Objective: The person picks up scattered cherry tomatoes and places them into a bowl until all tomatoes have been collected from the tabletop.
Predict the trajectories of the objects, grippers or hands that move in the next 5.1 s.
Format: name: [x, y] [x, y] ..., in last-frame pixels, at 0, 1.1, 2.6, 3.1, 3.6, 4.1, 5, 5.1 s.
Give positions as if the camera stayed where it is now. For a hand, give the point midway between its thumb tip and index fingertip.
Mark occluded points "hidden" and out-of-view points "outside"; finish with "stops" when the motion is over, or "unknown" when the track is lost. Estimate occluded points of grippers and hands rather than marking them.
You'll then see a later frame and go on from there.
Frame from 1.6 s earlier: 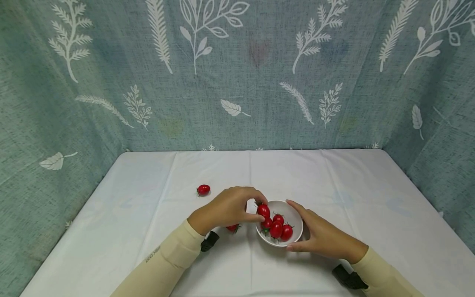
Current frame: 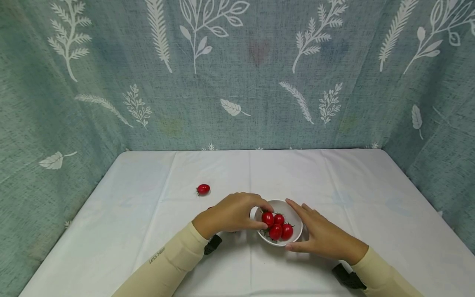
red cherry tomato: [229, 214] [229, 214] [230, 210] [239, 208] [257, 212] [267, 217] stops
left hand: [260, 220] [227, 207] [222, 213] [230, 210] [247, 213] [258, 219] stops

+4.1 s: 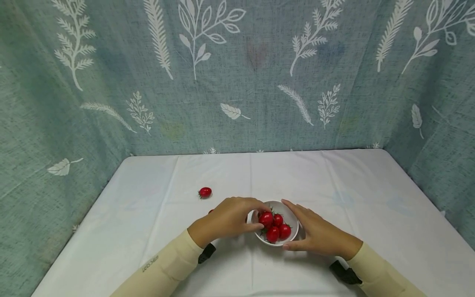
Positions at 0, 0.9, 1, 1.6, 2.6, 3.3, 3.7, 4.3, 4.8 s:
red cherry tomato: [266, 219] [268, 220] [269, 220] [276, 220] stops
red cherry tomato: [205, 192] [205, 192] [205, 192] [205, 192] [205, 192] [207, 195] [209, 193] [229, 193] [252, 210]
left hand: [258, 220] [259, 223] [259, 222] [226, 198] [199, 194] [199, 198] [201, 196] [221, 195] [244, 211]

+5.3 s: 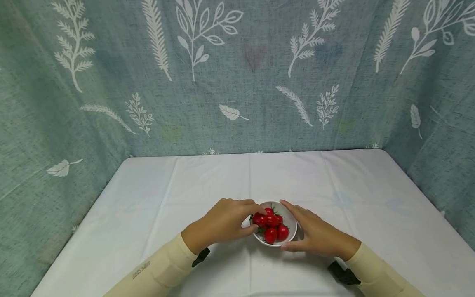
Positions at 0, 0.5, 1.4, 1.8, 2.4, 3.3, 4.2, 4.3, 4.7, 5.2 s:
red cherry tomato: [231, 229] [231, 229] [231, 229] [231, 229] [230, 226] [233, 219] [260, 211] [261, 211] [262, 215] [260, 215]
left hand: [252, 220] [254, 223] [242, 212] [230, 219] [225, 227] [227, 222] [255, 211] stops

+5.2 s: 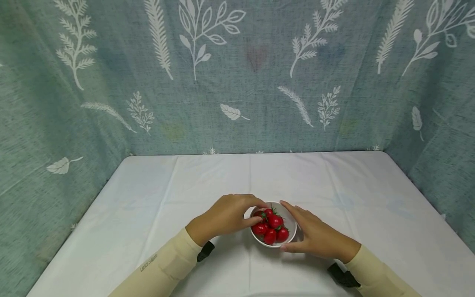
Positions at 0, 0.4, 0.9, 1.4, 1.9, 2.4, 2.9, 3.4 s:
red cherry tomato: hidden hidden [212, 215] [212, 216] [213, 216] [219, 211] [240, 210] [260, 214]
left hand: [255, 214] [231, 207] [208, 216] [203, 218] [205, 218] [211, 214] [232, 212] [252, 215]

